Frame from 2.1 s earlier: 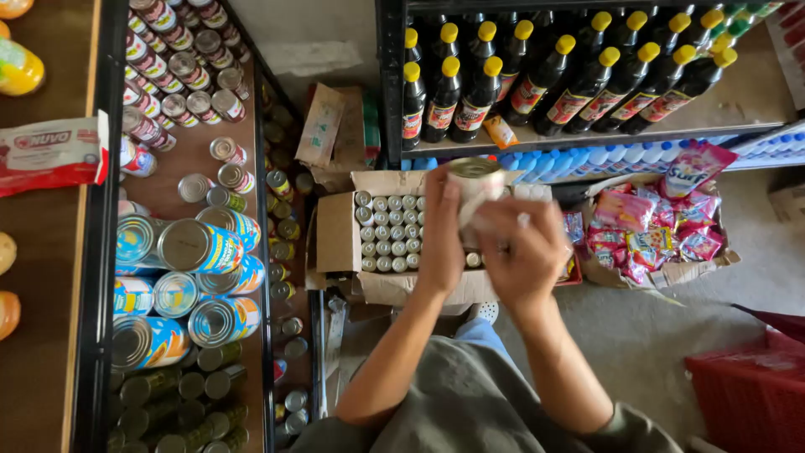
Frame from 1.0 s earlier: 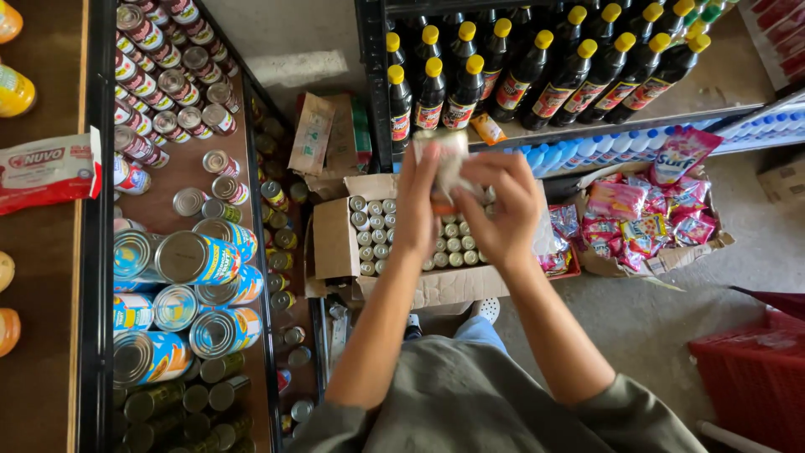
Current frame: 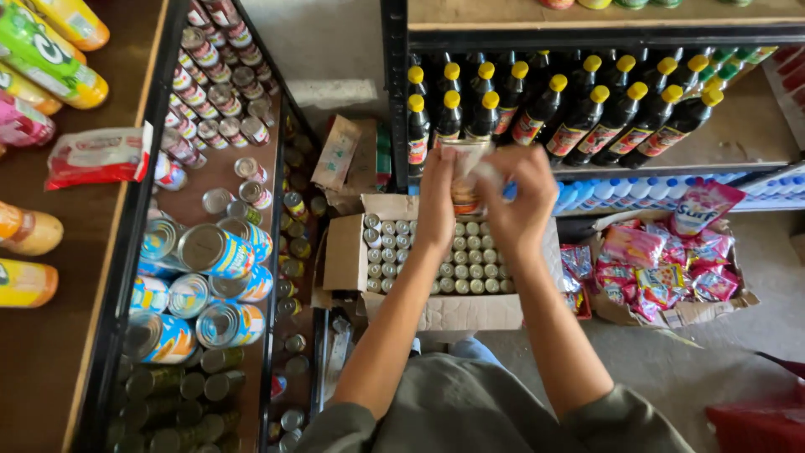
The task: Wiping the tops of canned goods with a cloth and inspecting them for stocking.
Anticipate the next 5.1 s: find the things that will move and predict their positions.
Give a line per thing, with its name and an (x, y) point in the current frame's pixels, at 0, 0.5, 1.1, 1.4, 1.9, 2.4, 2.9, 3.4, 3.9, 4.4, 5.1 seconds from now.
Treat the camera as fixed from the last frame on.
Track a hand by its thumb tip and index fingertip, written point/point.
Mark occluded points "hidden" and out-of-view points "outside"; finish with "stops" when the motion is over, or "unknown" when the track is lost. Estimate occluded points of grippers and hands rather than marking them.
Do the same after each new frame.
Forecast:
small can with white and orange label: (467, 179) (501, 202) (470, 180) (458, 191) (461, 171) (465, 175) (468, 169) (465, 184) (471, 193) (465, 202) (457, 186)
white wiping cloth: (481, 169) (530, 178) (477, 206) (467, 165) (459, 193) (467, 202) (472, 185) (482, 190) (483, 155) (474, 177) (472, 182)
left hand: (454, 152)/(466, 156) (489, 176)/(496, 171) (449, 154)/(478, 158) (437, 159)/(460, 164) (441, 143)/(464, 145) (447, 149)/(463, 147) (454, 147)/(468, 139) (449, 165)/(466, 155) (456, 161)/(482, 164) (453, 168)/(481, 170) (444, 165)/(457, 155)
right hand: (474, 171)/(484, 162) (520, 185)/(531, 175) (470, 209)/(481, 200) (466, 172)/(475, 164) (454, 195)/(462, 185) (461, 205)/(469, 194) (470, 183)/(482, 179) (474, 182)/(486, 183) (475, 160)/(487, 151) (472, 184)/(483, 175) (472, 184)/(479, 182)

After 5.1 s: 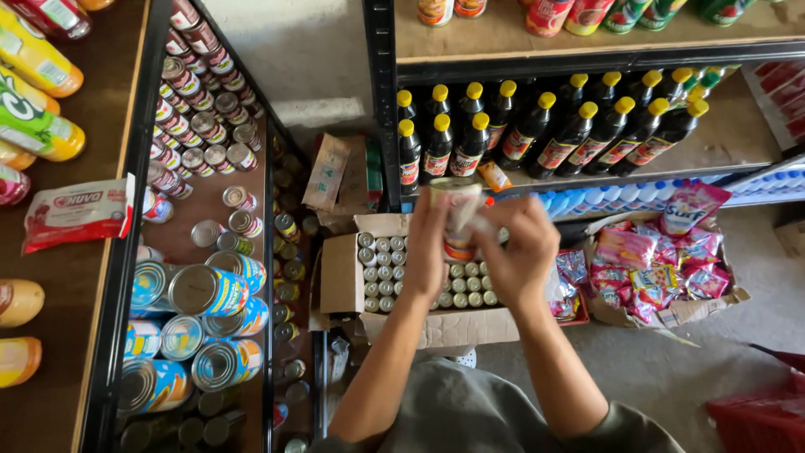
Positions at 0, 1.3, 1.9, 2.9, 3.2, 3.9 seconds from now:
small can with white and orange label: (457, 218) (451, 202) (460, 221) (472, 220) (462, 210) (466, 203)
white wiping cloth: (473, 216) (462, 232) (474, 198) (487, 203) (468, 222) (467, 225)
left hand: (443, 200)/(455, 185) (437, 185)/(446, 177) (453, 199)/(465, 187) (468, 202)/(475, 183) (444, 188)/(454, 182) (443, 181)/(469, 185)
right hand: (473, 219)/(480, 216) (455, 236)/(464, 229) (466, 202)/(478, 191) (478, 205)/(493, 195) (470, 220)/(474, 221) (461, 222)/(471, 211)

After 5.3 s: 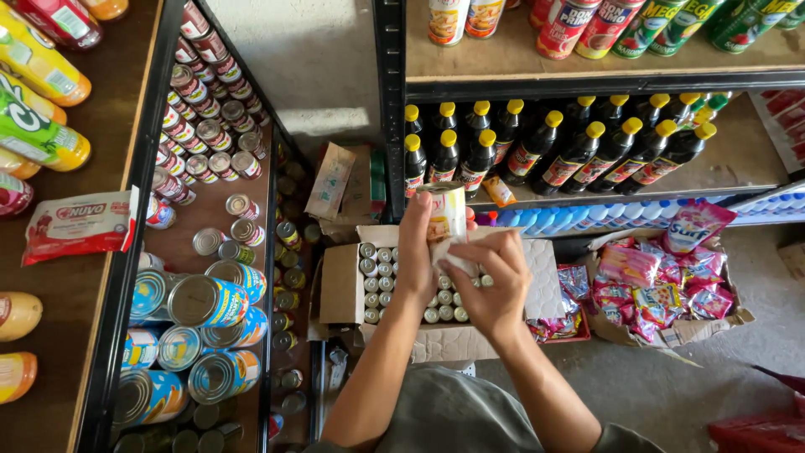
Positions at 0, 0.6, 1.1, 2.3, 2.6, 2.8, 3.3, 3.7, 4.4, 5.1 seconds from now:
small can with white and orange label: (447, 219) (464, 226) (459, 229) (457, 234) (463, 238) (460, 234) (464, 251) (465, 246) (458, 224) (459, 227)
white wiping cloth: (453, 254) (477, 216) (473, 217) (491, 234) (488, 230) (483, 246) (477, 249) (490, 239) (485, 236) (473, 249)
left hand: (425, 197)/(454, 199) (449, 205)/(441, 190) (449, 208)/(468, 193) (485, 257)/(474, 206) (487, 245)/(479, 211) (475, 229)/(473, 206) (488, 238)/(486, 220) (479, 229)/(478, 216) (477, 220)/(471, 200) (469, 232)/(467, 205)
right hand: (442, 255)/(451, 247) (463, 216)/(479, 206) (463, 219)/(476, 208) (494, 237)/(492, 227) (496, 226)/(493, 219) (481, 252)/(486, 243) (482, 245)/(472, 248) (488, 229)/(488, 225) (476, 220)/(470, 220) (481, 245)/(473, 243)

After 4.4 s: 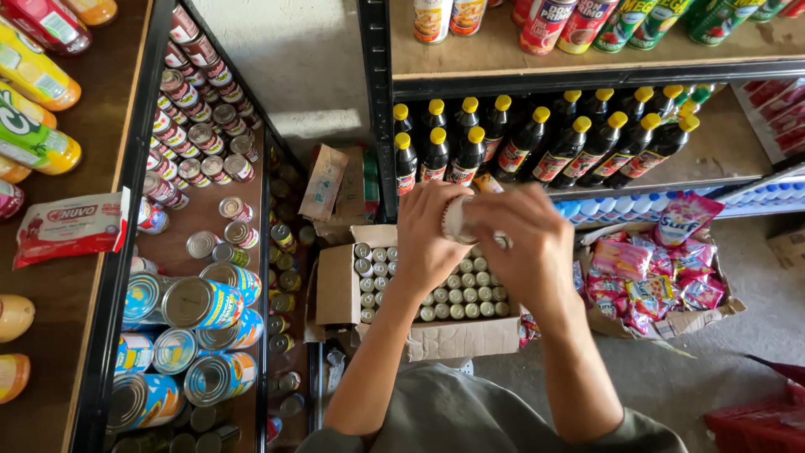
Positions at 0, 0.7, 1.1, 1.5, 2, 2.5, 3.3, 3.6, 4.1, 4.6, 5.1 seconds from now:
white wiping cloth: (484, 230) (472, 243) (491, 249) (466, 243) (465, 231) (489, 231) (479, 218) (482, 222) (459, 248) (441, 246) (473, 230)
left hand: (475, 215)/(469, 195) (468, 227)/(466, 200) (465, 220)/(466, 199) (465, 220)/(460, 194) (471, 222)/(466, 196) (466, 216)/(461, 196) (473, 228)/(466, 203) (469, 225)/(464, 199) (475, 221)/(457, 192) (465, 216)/(451, 192) (477, 231)/(465, 202)
right hand: (475, 214)/(469, 214) (480, 239)/(473, 237) (489, 245)/(477, 239) (466, 251)/(458, 240) (467, 230)/(459, 221) (487, 229)/(482, 215) (483, 228)/(476, 219) (490, 236)/(480, 227) (472, 255)/(456, 243) (458, 253)/(441, 242) (488, 235)/(472, 227)

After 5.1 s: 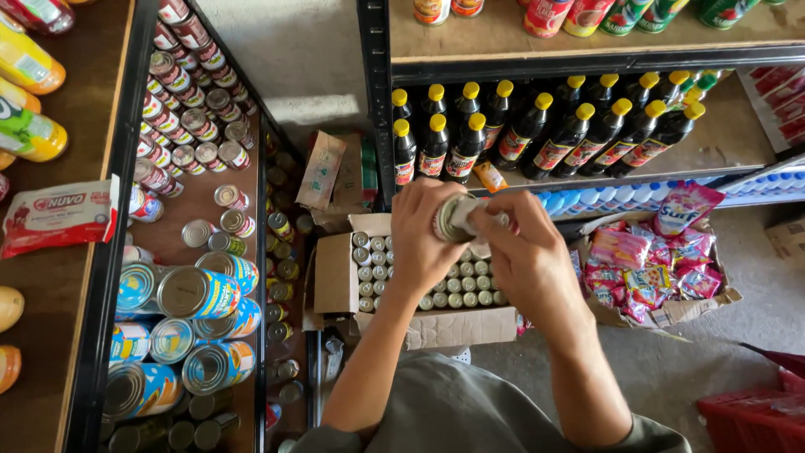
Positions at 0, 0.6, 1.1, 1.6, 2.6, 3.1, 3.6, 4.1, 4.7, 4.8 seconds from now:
white wiping cloth: (473, 220) (468, 225) (470, 221) (460, 228) (464, 221) (464, 221) (465, 221) (443, 237) (465, 215) (470, 211)
left hand: (477, 221)/(465, 192) (469, 218)/(463, 189) (477, 219)/(467, 190) (472, 223)/(468, 193) (468, 226)/(461, 194) (469, 222)/(460, 195) (467, 215)/(449, 187) (469, 214)/(450, 187) (478, 225)/(455, 190) (475, 221)/(457, 192)
right hand: (489, 225)/(472, 216) (484, 232)/(468, 230) (489, 229)/(470, 222) (468, 227)/(467, 227) (472, 220)/(466, 219) (470, 223)/(465, 218) (476, 233)/(466, 229) (468, 243)/(440, 243) (489, 229)/(459, 229) (498, 221)/(468, 222)

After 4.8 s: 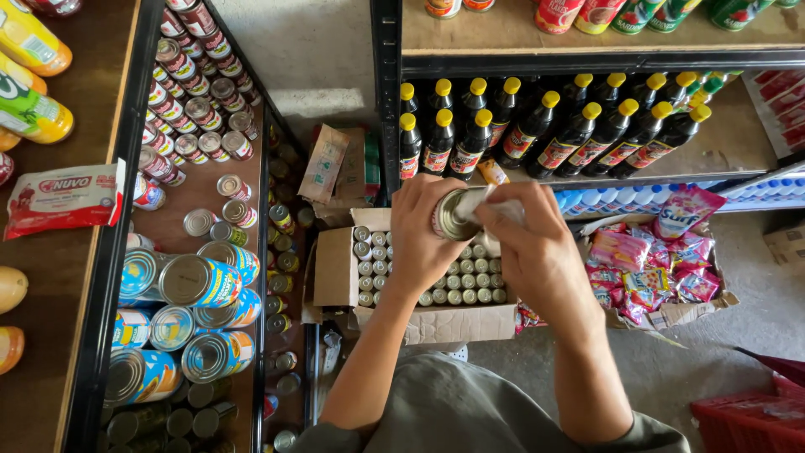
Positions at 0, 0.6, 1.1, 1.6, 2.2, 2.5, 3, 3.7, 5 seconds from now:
small can with white and orange label: (454, 215) (450, 213) (447, 214) (434, 203) (451, 202) (454, 196) (444, 199) (446, 205) (479, 234)
white wiping cloth: (478, 206) (465, 218) (460, 223) (478, 222) (460, 218) (455, 214) (461, 209) (461, 212) (485, 242)
left hand: (481, 217)/(465, 187) (470, 222)/(460, 183) (458, 232)/(457, 185) (470, 219)/(443, 183) (423, 179)/(458, 185) (428, 178)/(470, 181) (420, 175)/(446, 184) (426, 179)/(452, 183) (471, 205)/(490, 224)
right hand: (506, 218)/(475, 217) (494, 235)/(460, 230) (490, 236)/(453, 230) (494, 222)/(484, 212) (479, 225)/(468, 227) (462, 223)/(461, 227) (470, 214)/(468, 196) (477, 208)/(465, 209) (495, 241)/(485, 238)

